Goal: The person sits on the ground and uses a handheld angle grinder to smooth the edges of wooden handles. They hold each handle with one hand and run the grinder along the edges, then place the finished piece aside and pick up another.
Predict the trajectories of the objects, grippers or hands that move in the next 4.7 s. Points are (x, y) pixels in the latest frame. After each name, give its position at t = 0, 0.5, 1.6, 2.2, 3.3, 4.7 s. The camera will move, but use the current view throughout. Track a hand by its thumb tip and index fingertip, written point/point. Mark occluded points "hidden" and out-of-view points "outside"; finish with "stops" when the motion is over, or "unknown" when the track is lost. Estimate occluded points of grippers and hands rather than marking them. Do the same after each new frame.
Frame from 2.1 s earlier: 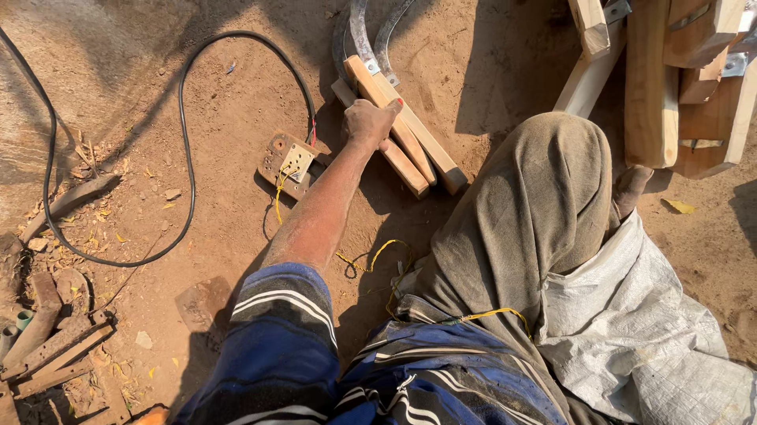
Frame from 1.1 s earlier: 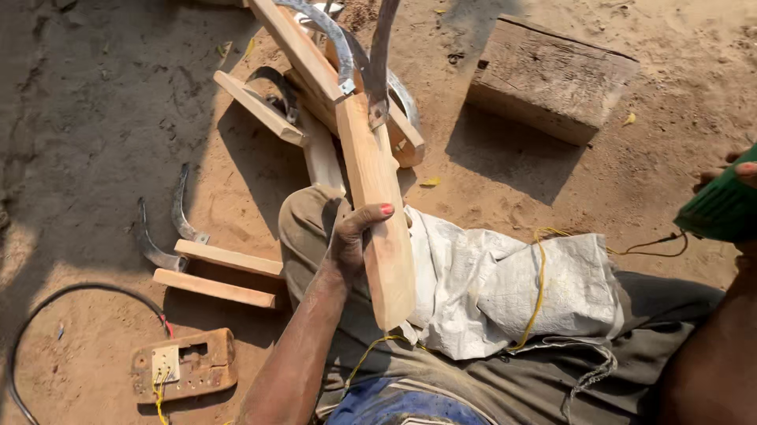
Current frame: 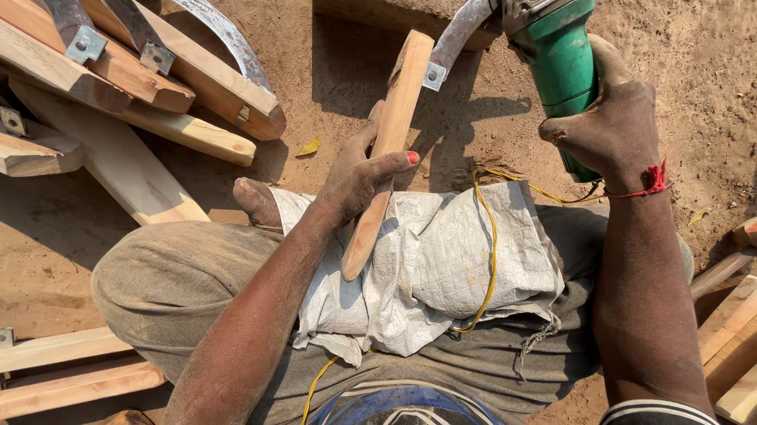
wooden handle with curved metal blade: (392, 139) (383, 137) (374, 133) (371, 134) (384, 169) (397, 182)
green angle grinder: (558, 65) (535, 89) (525, 78) (519, 83) (491, 67) (576, 20)
left hand: (409, 164)/(383, 115) (408, 151)/(401, 107) (391, 135)/(385, 150) (388, 135)/(386, 146) (410, 177)/(368, 143) (419, 178)/(386, 149)
right hand: (547, 128)/(576, 35) (527, 145)/(541, 60) (519, 144)/(537, 72) (517, 148)/(533, 82) (497, 134)/(512, 56) (543, 87)/(579, 12)

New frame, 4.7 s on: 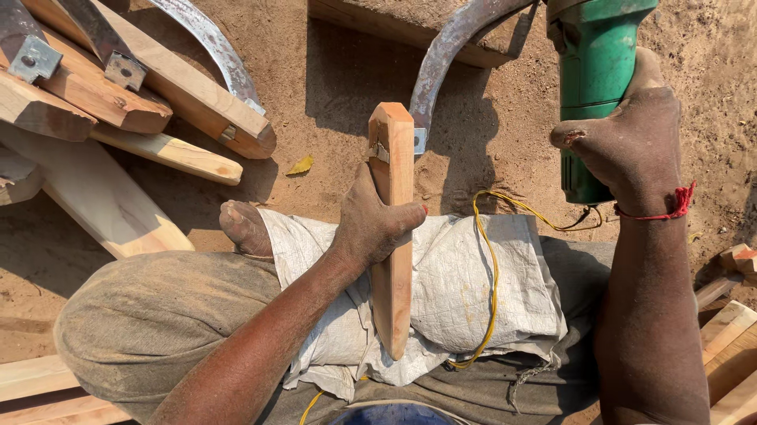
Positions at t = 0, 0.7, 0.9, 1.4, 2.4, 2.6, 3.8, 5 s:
wooden handle with curved metal blade: (395, 213) (390, 211) (385, 213) (383, 217) (385, 238) (386, 240) (343, 206) (327, 189)
green angle grinder: (595, 65) (549, 76) (522, 80) (497, 89) (562, 64) (526, 89) (514, 97) (493, 125)
left hand: (419, 212)/(384, 174) (418, 211)/(385, 176) (410, 211)/(381, 181) (411, 217)/(403, 194) (390, 178)/(399, 198) (388, 175)/(395, 199) (363, 132)/(377, 173) (349, 121)/(367, 164)
right hand: (554, 130)/(598, 56) (530, 135)/(564, 62) (515, 145)/(547, 76) (508, 157)/(529, 90) (533, 146)/(583, 78) (516, 160)/(554, 92) (502, 177)/(527, 107) (500, 199)/(509, 124)

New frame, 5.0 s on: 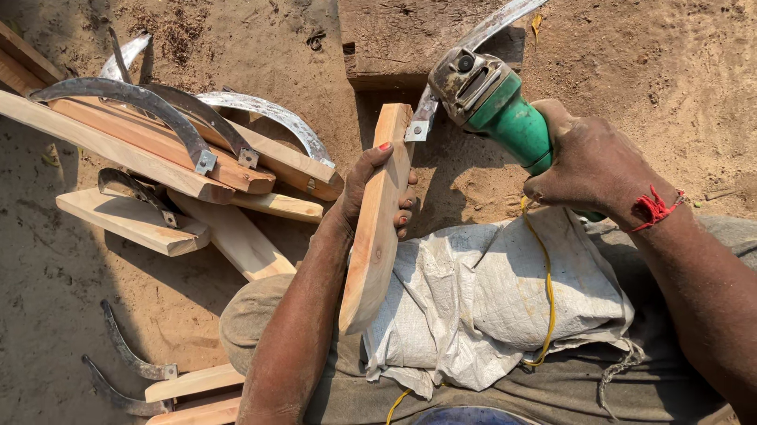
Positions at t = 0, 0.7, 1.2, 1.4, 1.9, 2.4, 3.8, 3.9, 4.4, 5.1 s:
wooden handle with curved metal blade: (378, 207) (420, 197) (429, 196) (430, 195) (435, 197) (436, 202) (419, 205) (421, 208) (428, 213) (407, 209)
green angle grinder: (509, 120) (514, 107) (527, 70) (502, 102) (550, 46) (577, 49) (541, 63) (586, 41) (592, 51) (527, 88)
left hand: (382, 148)/(411, 181) (443, 172)/(419, 173) (449, 174)/(427, 167) (457, 183)/(444, 157) (457, 172)/(428, 171) (457, 181)/(437, 173) (425, 148)/(426, 170) (423, 145)/(432, 168) (416, 144)/(437, 173) (397, 139)/(431, 173)
right hand: (535, 185)/(526, 115) (529, 160)/(526, 85) (532, 138)/(540, 63) (525, 155)/(523, 85) (555, 118)/(579, 51) (575, 116)/(599, 49) (544, 121)/(551, 40) (569, 97)/(584, 11) (569, 97)/(595, 21) (542, 146)/(532, 63)

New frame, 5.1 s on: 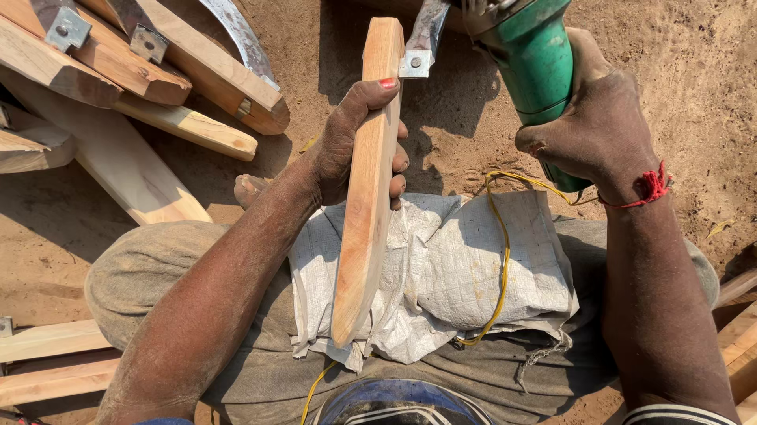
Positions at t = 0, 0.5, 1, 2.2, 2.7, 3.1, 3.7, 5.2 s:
wooden handle with curved metal blade: (369, 171) (350, 160) (374, 171) (384, 172) (380, 162) (369, 150) (357, 153) (367, 181)
green angle grinder: (532, 61) (524, 83) (502, 84) (536, 41) (487, 86) (492, 87) (496, 90) (527, 53)
left hand: (379, 83)/(401, 133) (367, 80)/(391, 132) (406, 135)/(390, 143) (407, 160)/(378, 141) (406, 146)/(374, 128) (398, 132)/(380, 132) (387, 125)/(386, 128) (390, 128)/(386, 146)
right hand: (527, 131)/(546, 33) (520, 160)/(534, 70) (510, 157)/(528, 50) (528, 109)/(564, 16) (498, 153)/(511, 65) (502, 156)/(511, 66) (503, 153)/(511, 62) (502, 129)/(532, 41)

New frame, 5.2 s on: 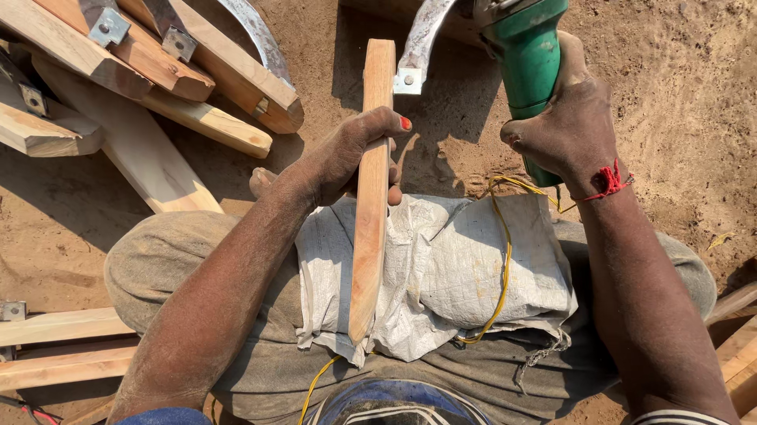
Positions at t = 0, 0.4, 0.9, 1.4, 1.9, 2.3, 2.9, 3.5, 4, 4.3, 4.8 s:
wooden handle with curved metal blade: (374, 177) (378, 183) (390, 173) (392, 176) (386, 159) (370, 155) (378, 162) (383, 172) (382, 175) (385, 175) (354, 169)
green angle grinder: (529, 59) (563, 41) (600, 32) (516, 54) (501, 84) (492, 90) (493, 76) (505, 66) (525, 64) (579, 75) (490, 89)
left hand: (398, 125)/(393, 145) (400, 132)/(396, 144) (418, 157)/(390, 144) (419, 162)/(390, 146) (414, 144)/(382, 126) (399, 133)/(385, 131) (400, 153)/(384, 133) (400, 166)/(394, 152) (401, 163)/(393, 157) (406, 166)/(404, 161) (378, 98)/(368, 129)
right hand: (505, 131)/(534, 49) (534, 101)/(575, 22) (562, 84)/(613, 1) (520, 107)/(545, 31) (511, 139)/(525, 56) (495, 151)/(508, 64) (499, 140)/(512, 57) (516, 120)/(535, 80) (518, 112)/(542, 77) (550, 100)/(583, 62) (497, 159)/(506, 78)

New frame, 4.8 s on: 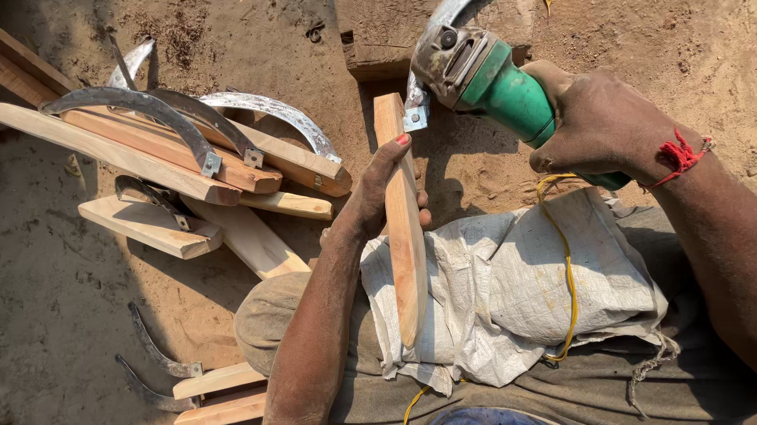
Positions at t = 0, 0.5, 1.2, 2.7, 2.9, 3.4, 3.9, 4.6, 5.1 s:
wooden handle with curved metal blade: (401, 207) (403, 222) (429, 251) (358, 250) (324, 217) (363, 157) (383, 120) (385, 130) (385, 130)
green angle grinder: (506, 97) (511, 99) (513, 106) (656, 29) (683, 5) (654, 16) (575, 26) (542, 25) (553, 42)
left hand: (398, 143)/(410, 167) (391, 145)/(421, 180) (406, 167)/(445, 201) (323, 176)/(425, 171) (249, 242)/(261, 184) (297, 174)/(302, 158) (339, 133)/(352, 131) (555, 77)/(559, 96) (588, 45)/(581, 53)
right hand: (537, 159)/(521, 80) (538, 164)/(524, 94) (538, 161)/(524, 80) (611, 95)/(646, 22) (630, 70)/outside (603, 89)/(639, 7) (571, 99)/(592, 19) (537, 105)/(557, 18) (566, 135)/(568, 28)

